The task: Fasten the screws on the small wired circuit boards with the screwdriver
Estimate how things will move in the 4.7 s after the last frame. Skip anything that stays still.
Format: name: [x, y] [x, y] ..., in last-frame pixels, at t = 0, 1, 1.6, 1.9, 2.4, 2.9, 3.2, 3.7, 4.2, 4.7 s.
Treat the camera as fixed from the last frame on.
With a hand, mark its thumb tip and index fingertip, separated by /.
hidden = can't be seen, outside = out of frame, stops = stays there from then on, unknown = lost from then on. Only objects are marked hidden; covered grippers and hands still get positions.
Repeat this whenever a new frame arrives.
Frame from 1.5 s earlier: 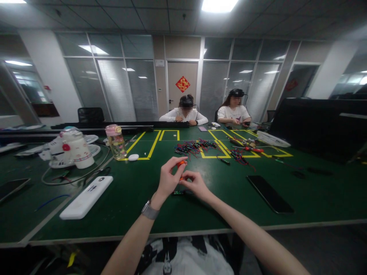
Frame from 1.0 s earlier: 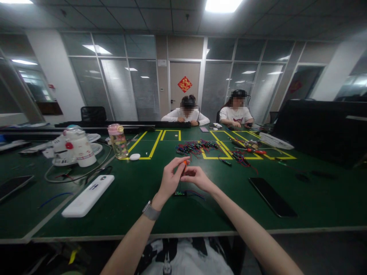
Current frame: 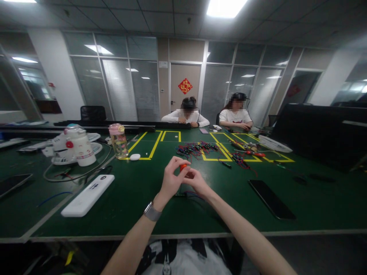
right hand: [178, 181]/[180, 174] [180, 182]/[180, 176] [179, 181]/[179, 179] [181, 182]/[178, 175] [182, 180]/[179, 179] [180, 180]/[177, 181] [180, 180]/[177, 182] [179, 179]/[176, 181] [182, 198]/[180, 191] [182, 198]/[181, 194]

